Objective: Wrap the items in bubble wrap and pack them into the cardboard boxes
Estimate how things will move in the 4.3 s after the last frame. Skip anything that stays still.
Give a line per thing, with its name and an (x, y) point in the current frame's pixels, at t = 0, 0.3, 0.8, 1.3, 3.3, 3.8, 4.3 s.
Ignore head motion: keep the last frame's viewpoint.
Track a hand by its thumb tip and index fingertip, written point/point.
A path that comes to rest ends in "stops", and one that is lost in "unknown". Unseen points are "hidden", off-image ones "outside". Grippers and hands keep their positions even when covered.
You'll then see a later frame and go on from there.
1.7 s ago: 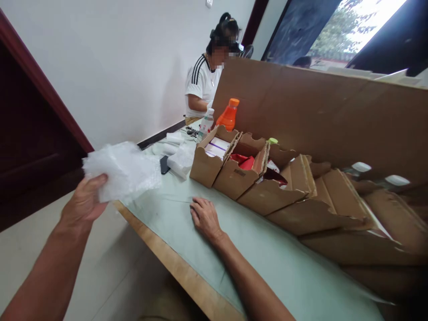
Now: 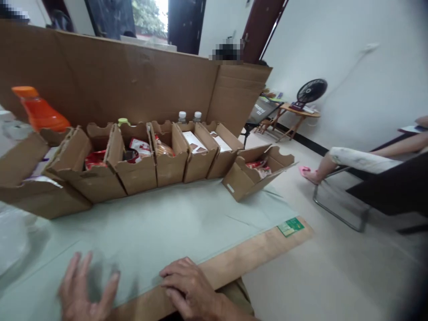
cardboard box with red and pink snack packets: (254, 174) (254, 174) (259, 175) (233, 183) (213, 174) stops
left hand: (115, 275)/(89, 249) (190, 240)/(188, 218) (253, 203)/(235, 177) unknown
right hand: (164, 294)/(156, 291) (253, 225)/(247, 219) (293, 170)/(274, 171) (269, 185)/(253, 180) unknown

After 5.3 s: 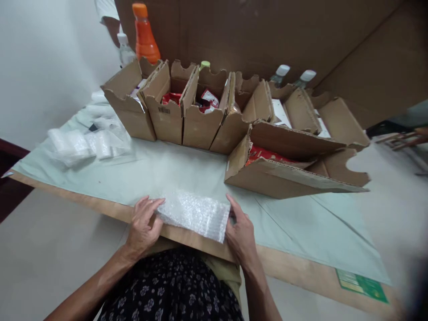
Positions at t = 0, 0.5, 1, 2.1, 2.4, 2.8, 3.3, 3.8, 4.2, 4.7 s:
bubble wrap sheet: (194, 214) (191, 210) (190, 210) (197, 201) (197, 199) (197, 198) (203, 201) (207, 207) (205, 203) (200, 205)
left hand: (157, 212)/(165, 202) (171, 175)/(166, 159) (187, 205)/(189, 187) (171, 202)/(173, 204) (171, 199)/(172, 196) (170, 195)/(169, 193) (173, 187)/(173, 178) (183, 185)/(179, 189) (184, 185)/(179, 189) (180, 178)/(176, 180)
right hand: (226, 214)/(222, 195) (223, 206)/(225, 210) (195, 203)/(197, 186) (229, 217)/(226, 216) (228, 205)/(228, 198) (226, 195)/(228, 193) (230, 201)/(232, 191) (232, 203)/(228, 203) (230, 205)/(226, 206) (224, 206)/(225, 211)

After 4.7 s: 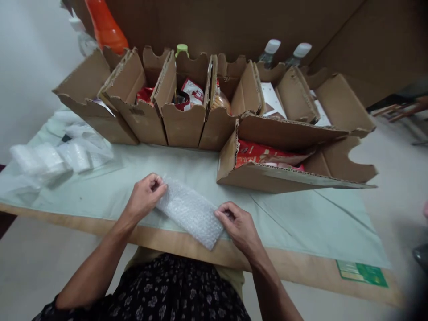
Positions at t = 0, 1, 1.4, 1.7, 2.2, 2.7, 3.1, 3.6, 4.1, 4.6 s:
cardboard box with red and pink snack packets: (289, 159) (289, 159) (289, 159) (289, 159) (289, 159) (289, 159) (289, 159) (289, 159) (289, 159) (292, 171)
bubble wrap sheet: (190, 211) (189, 219) (188, 215) (189, 212) (190, 219) (196, 214) (196, 222) (201, 230) (322, 236) (312, 159)
left hand: (166, 183)/(162, 187) (181, 253)/(192, 248) (172, 237)/(175, 222) (177, 241)/(184, 229) (178, 230)/(185, 222) (187, 209)/(184, 200) (190, 221)/(184, 216) (196, 231)/(185, 200) (227, 205)/(236, 177) (237, 187)/(252, 189)
right hand: (216, 209)/(217, 215) (216, 232)/(216, 229) (202, 233)/(203, 213) (200, 223)/(200, 207) (198, 237)/(190, 225) (202, 217)/(209, 198) (204, 221)/(205, 215) (214, 242)/(214, 216) (345, 239)/(341, 222) (338, 156)/(319, 148)

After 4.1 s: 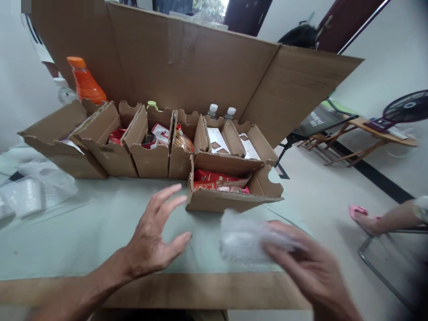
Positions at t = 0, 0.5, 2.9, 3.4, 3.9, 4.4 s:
cardboard box with red and pink snack packets: (231, 185) (236, 193) (223, 190) (187, 209) (243, 207) (325, 230)
bubble wrap sheet: (251, 241) (236, 182) hidden hidden hidden hidden
left hand: (184, 227)/(186, 200) (194, 210)/(204, 210) (209, 210)/(197, 180) (165, 244)/(153, 214) (208, 279)/(192, 203) (279, 256)/(265, 196)
right hand: (263, 240)/(258, 227) (249, 180)/(238, 175) (250, 205)/(252, 192) (223, 248)/(224, 230) (293, 269)/(275, 233) (343, 269)/(334, 249)

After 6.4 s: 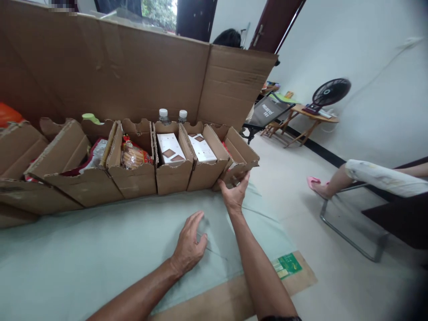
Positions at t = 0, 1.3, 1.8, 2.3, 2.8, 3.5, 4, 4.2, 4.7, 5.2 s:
cardboard box with red and pink snack packets: (235, 156) (225, 157) stops
cardboard box with white carton: (205, 157) (264, 306) (151, 204) (143, 206) stops
long bubble wrap strip: hidden hidden hidden outside outside outside (104, 305) (115, 298) (132, 295) (146, 290)
left hand: (202, 237)/(205, 214) (204, 268)/(198, 225) (127, 234)/(111, 208) outside outside (25, 305)/(39, 295) outside/(114, 299) (32, 317)/(40, 297) (50, 318)/outside outside/(88, 281)

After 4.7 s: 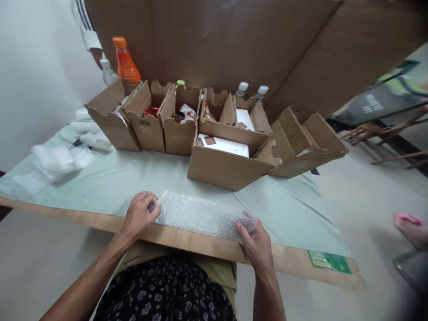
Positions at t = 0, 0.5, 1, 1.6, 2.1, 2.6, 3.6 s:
long bubble wrap strip: (203, 215) (212, 217) (236, 222) (247, 217) (250, 218) stops
left hand: (158, 205)/(155, 207) (176, 217)/(173, 197) (209, 237)/(200, 236) (211, 265)/(210, 268) (205, 248)/(233, 235) (231, 240)/(237, 228) (236, 258)/(249, 251)
right hand: (239, 220)/(241, 211) (255, 214)/(251, 206) (279, 199)/(265, 194) (267, 247)/(261, 226) (260, 268)/(247, 256) (268, 249)/(264, 242) (261, 267)/(251, 252)

